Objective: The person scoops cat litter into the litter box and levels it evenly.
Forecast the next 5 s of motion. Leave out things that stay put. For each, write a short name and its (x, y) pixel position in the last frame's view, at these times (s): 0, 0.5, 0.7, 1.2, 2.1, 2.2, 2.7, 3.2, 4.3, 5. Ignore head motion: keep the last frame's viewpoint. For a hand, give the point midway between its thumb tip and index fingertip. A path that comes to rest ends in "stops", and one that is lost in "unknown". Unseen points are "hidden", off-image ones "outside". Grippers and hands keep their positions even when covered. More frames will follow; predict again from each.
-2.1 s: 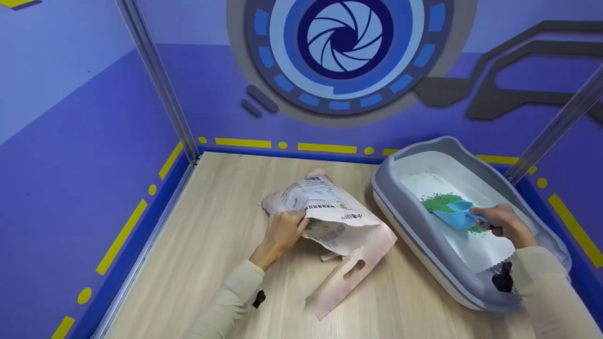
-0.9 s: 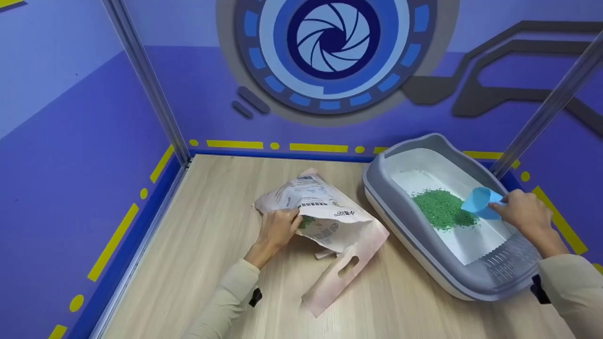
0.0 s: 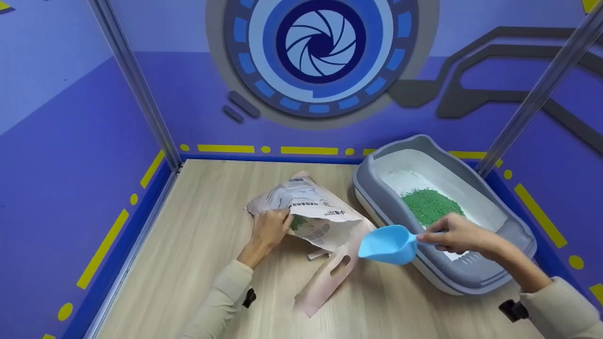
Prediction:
blue plastic scoop: (392, 245) (349, 238) (341, 237) (330, 235) (323, 226) (321, 226) (322, 224) (324, 224) (318, 228) (305, 223)
pink cat litter bag: (310, 216) (310, 215) (308, 214) (309, 212) (310, 208) (310, 207) (307, 206) (306, 206) stops
right hand: (422, 246) (370, 248) (359, 246) (347, 243) (331, 228) (329, 227) (329, 228) (323, 230) (316, 217) (320, 236)

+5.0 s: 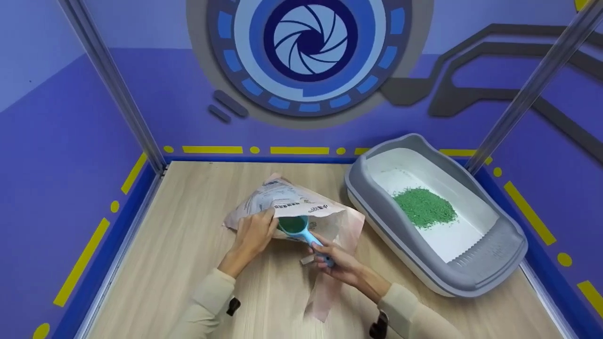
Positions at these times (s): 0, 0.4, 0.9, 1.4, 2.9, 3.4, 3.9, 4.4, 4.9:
blue plastic scoop: (298, 229) (311, 232) (363, 222) (439, 174) (462, 216) (462, 208) (426, 194) (392, 212) (340, 228)
right hand: (314, 241) (335, 251) (404, 239) (471, 191) (484, 220) (476, 215) (460, 203) (426, 221) (362, 235)

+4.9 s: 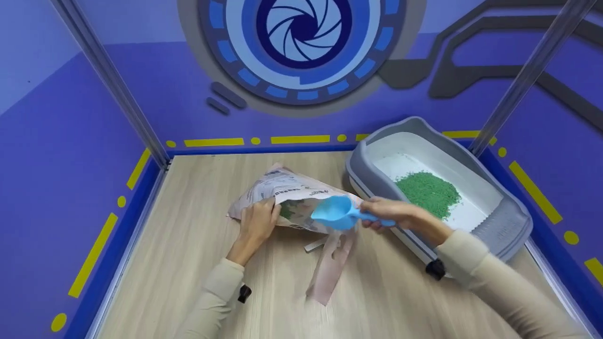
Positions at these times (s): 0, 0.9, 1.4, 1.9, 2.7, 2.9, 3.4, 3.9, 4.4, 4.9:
blue plastic scoop: (339, 213) (299, 211) hidden hidden (292, 203) (294, 205) (313, 210) (359, 190) (435, 141) (432, 151)
left hand: (279, 212) (280, 211) (285, 218) (283, 218) (270, 205) stops
right hand: (361, 219) (306, 207) (298, 211) unknown

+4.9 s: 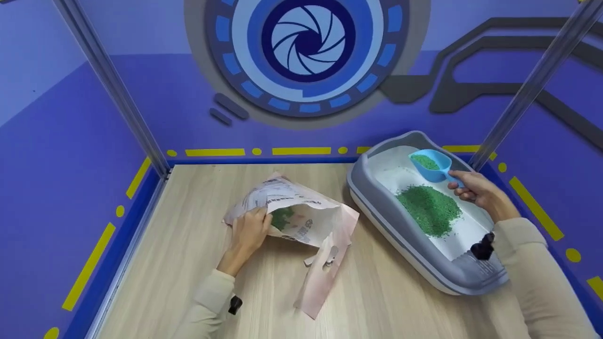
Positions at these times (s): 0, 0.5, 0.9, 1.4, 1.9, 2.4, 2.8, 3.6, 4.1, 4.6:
blue plastic scoop: (433, 166) (416, 182) (419, 184) (426, 186) (438, 184) (444, 179) (448, 180) (431, 184) (406, 196) (423, 197)
left hand: (271, 220) (271, 222) (273, 223) (273, 225) (273, 225) (277, 231) (276, 235) (290, 236) stops
right hand: (450, 177) (433, 189) (432, 192) (438, 195) (448, 194) (454, 193) (459, 194) (445, 200) (421, 207) (439, 217)

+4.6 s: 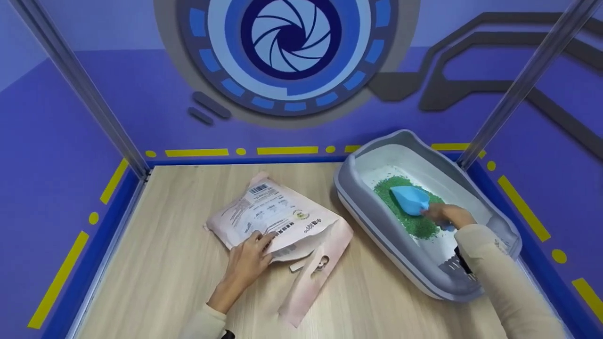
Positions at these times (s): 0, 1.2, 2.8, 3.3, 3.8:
blue plastic scoop: (412, 200) (434, 215) hidden (403, 187) (401, 192)
right hand: (428, 220) (446, 231) unknown

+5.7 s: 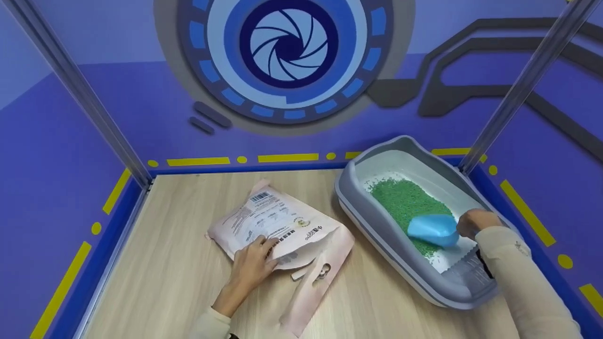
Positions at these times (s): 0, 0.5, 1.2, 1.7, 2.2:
blue plastic scoop: hidden hidden (451, 230) (431, 212) hidden

